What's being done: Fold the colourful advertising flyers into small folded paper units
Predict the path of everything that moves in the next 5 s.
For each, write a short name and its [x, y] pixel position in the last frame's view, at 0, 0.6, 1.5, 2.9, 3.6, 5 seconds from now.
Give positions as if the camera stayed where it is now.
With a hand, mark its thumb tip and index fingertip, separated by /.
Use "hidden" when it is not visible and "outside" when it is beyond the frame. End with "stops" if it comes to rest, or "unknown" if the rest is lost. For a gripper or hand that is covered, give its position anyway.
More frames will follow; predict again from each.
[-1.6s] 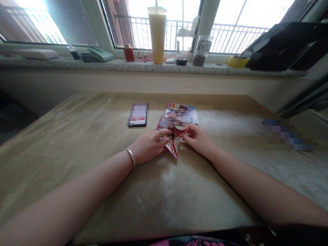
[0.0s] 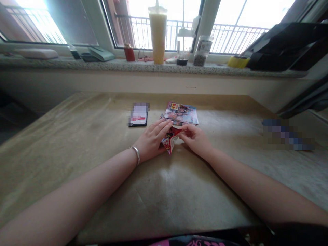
partly folded colourful flyer: [171, 137] [168, 137] [168, 136] [168, 134] [171, 127] [171, 131]
left hand: [168, 146]/[174, 124] [169, 142]/[170, 133] [172, 139]/[171, 137] [171, 136]/[171, 136] [166, 133]/[166, 133] [169, 137]/[166, 139]
right hand: [177, 135]/[177, 133] [173, 138]/[171, 138] [173, 139]/[172, 140] [173, 138]/[172, 136] [179, 134]/[177, 135] [178, 136]/[177, 137]

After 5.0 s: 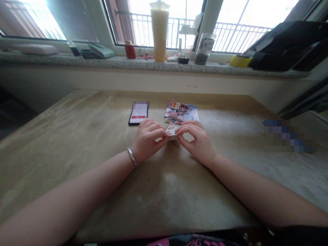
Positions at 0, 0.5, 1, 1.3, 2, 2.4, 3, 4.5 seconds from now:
left hand: [170, 136]/[166, 138] [171, 138]/[169, 139] [171, 138]/[169, 140] [172, 139]/[170, 141] [171, 138]/[169, 139] [173, 138]/[170, 140] [171, 138]/[168, 140] [161, 129]/[162, 130]

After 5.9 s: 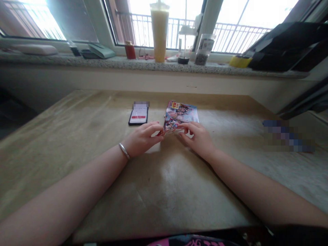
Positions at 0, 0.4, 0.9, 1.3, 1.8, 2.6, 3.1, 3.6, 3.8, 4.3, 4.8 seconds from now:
partly folded colourful flyer: [172, 126] [171, 127] [168, 131] [170, 136] [169, 134] [171, 133] [170, 133] [170, 132] [171, 131] [171, 129] [172, 128]
left hand: [162, 137]/[164, 133] [152, 137]/[163, 132] [158, 132]/[154, 134] [164, 145]/[168, 141] [166, 150]/[174, 148] [168, 152]/[178, 148] [170, 152]/[178, 148] [171, 151]/[179, 146] [174, 151]/[179, 145] [176, 144]/[177, 141] [175, 146]/[178, 138]
right hand: [181, 133]/[178, 128] [182, 137]/[180, 138] [182, 143]/[180, 145] [184, 143]/[181, 145] [179, 144]/[176, 144] [182, 136]/[182, 138] [185, 133]/[184, 133] [182, 131]/[182, 132] [182, 130]/[181, 130] [181, 128]/[180, 125] [180, 122]/[184, 116]

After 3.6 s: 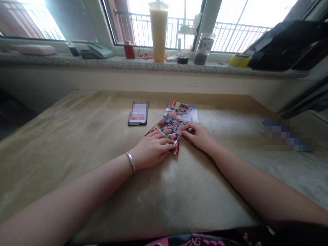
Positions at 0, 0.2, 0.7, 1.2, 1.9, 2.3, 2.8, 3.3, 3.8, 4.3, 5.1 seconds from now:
partly folded colourful flyer: [170, 133] [170, 132] [171, 129] [171, 128] [171, 129] [171, 131] [171, 130] [171, 132] [169, 132] [171, 132] [167, 126]
left hand: [171, 152]/[178, 147] [174, 152]/[179, 145] [176, 145]/[177, 141] [175, 147]/[178, 138] [174, 149]/[177, 138] [173, 149]/[175, 138] [174, 149]/[175, 136] [173, 149]/[175, 125] [167, 146]/[170, 118] [170, 142]/[170, 117] [167, 135]/[165, 116]
right hand: [182, 132]/[182, 132] [182, 130]/[181, 131] [181, 128]/[180, 125] [180, 122]/[183, 116] [178, 123]/[182, 125] [176, 126]/[179, 127] [176, 125]/[181, 128] [177, 129]/[180, 130] [176, 134]/[176, 132] [176, 131]/[177, 134] [179, 131]/[174, 127]

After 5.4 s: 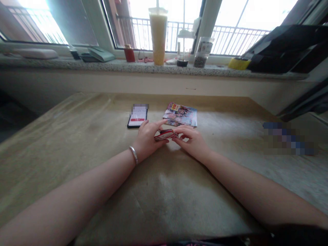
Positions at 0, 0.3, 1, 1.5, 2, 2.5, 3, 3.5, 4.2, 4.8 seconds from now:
partly folded colourful flyer: [166, 135] [165, 135] [169, 134] [168, 134] [169, 130] [169, 134] [169, 136] [169, 134] [171, 132] [172, 129]
left hand: [166, 140]/[166, 122] [169, 139]/[168, 126] [169, 134]/[170, 135] [171, 137]/[172, 136] [169, 135]/[171, 134] [166, 133]/[170, 132] [168, 135]/[171, 135] [171, 135]/[169, 135] [170, 136]/[169, 136] [167, 134]/[167, 135]
right hand: [173, 139]/[170, 134] [174, 138]/[169, 136] [174, 136]/[173, 136] [172, 138]/[172, 136] [176, 137]/[174, 136] [174, 138]/[175, 136] [177, 137]/[177, 139] stops

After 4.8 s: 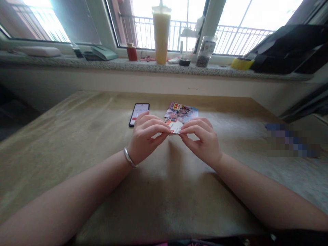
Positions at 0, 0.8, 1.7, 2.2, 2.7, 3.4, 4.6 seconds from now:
partly folded colourful flyer: [175, 128] [175, 130] [173, 130] [174, 134] [174, 135] [174, 135] [175, 130]
left hand: [170, 132]/[169, 133] [168, 131]/[168, 133] [174, 136]/[173, 138] [173, 137]/[171, 140] [174, 138]/[171, 143] [173, 140]/[171, 145] [169, 137]/[167, 140]
right hand: [181, 135]/[181, 136] [182, 134]/[182, 136] [177, 138]/[177, 140] [176, 139]/[175, 140] [178, 139]/[176, 140] [178, 140]/[176, 141] [184, 136]/[182, 136]

